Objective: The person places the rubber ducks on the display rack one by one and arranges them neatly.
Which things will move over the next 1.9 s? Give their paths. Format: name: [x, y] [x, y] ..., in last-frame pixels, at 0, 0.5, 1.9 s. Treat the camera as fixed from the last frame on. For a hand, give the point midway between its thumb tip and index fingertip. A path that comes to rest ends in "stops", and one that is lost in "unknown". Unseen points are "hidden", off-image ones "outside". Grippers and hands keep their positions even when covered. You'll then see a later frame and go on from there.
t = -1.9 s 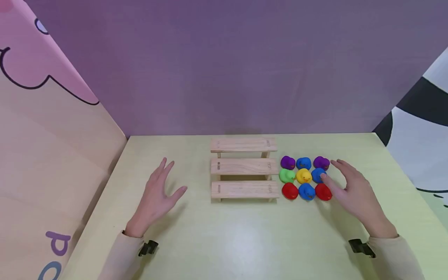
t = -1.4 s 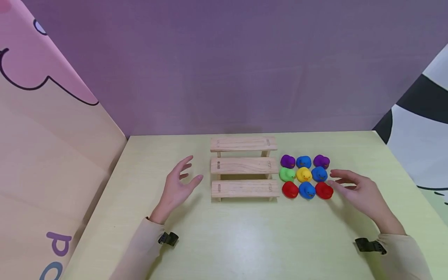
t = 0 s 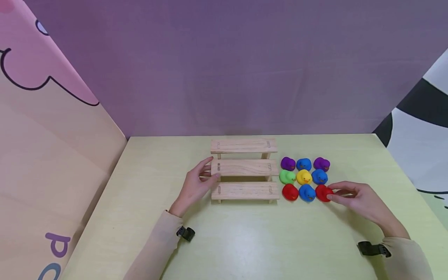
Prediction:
red rubber duck: [323, 194] [323, 193] [296, 160]
right hand: [332, 190] [332, 189] [307, 158]

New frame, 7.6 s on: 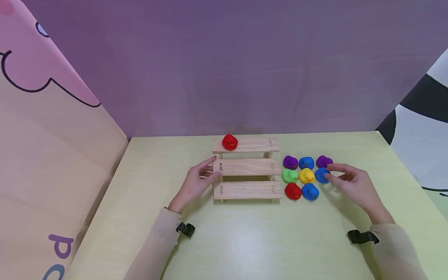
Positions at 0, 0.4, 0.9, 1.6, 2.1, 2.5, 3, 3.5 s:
blue rubber duck: [323, 176] [323, 175] [322, 175] [323, 173] [323, 166] [318, 160] [307, 151] [292, 146]
right hand: [330, 170] [331, 172] [330, 173] [331, 170] [332, 163] [330, 157] [319, 149] [303, 144]

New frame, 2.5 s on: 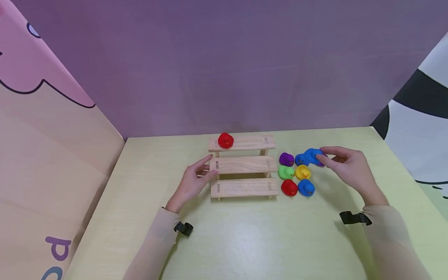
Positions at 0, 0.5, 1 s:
blue rubber duck: [314, 156] [302, 148] [287, 143]
right hand: [325, 153] [314, 146] [298, 140]

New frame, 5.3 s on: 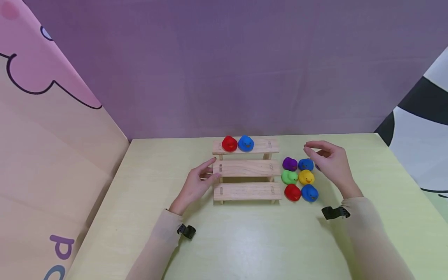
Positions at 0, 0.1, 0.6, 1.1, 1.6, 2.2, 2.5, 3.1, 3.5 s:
purple rubber duck: hidden [322, 165] [322, 165] [323, 164] [323, 164] [328, 160] [323, 156] [299, 146] [284, 143]
right hand: [312, 147] [317, 149] [334, 157] [332, 161] [332, 161] [336, 155] [331, 152] [310, 144] [294, 141]

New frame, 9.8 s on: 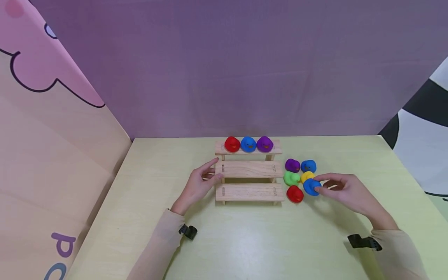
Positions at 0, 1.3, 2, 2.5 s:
blue rubber duck: [312, 187] [287, 174] [272, 169] [260, 166]
right hand: [320, 183] [297, 171] [282, 166] [270, 164]

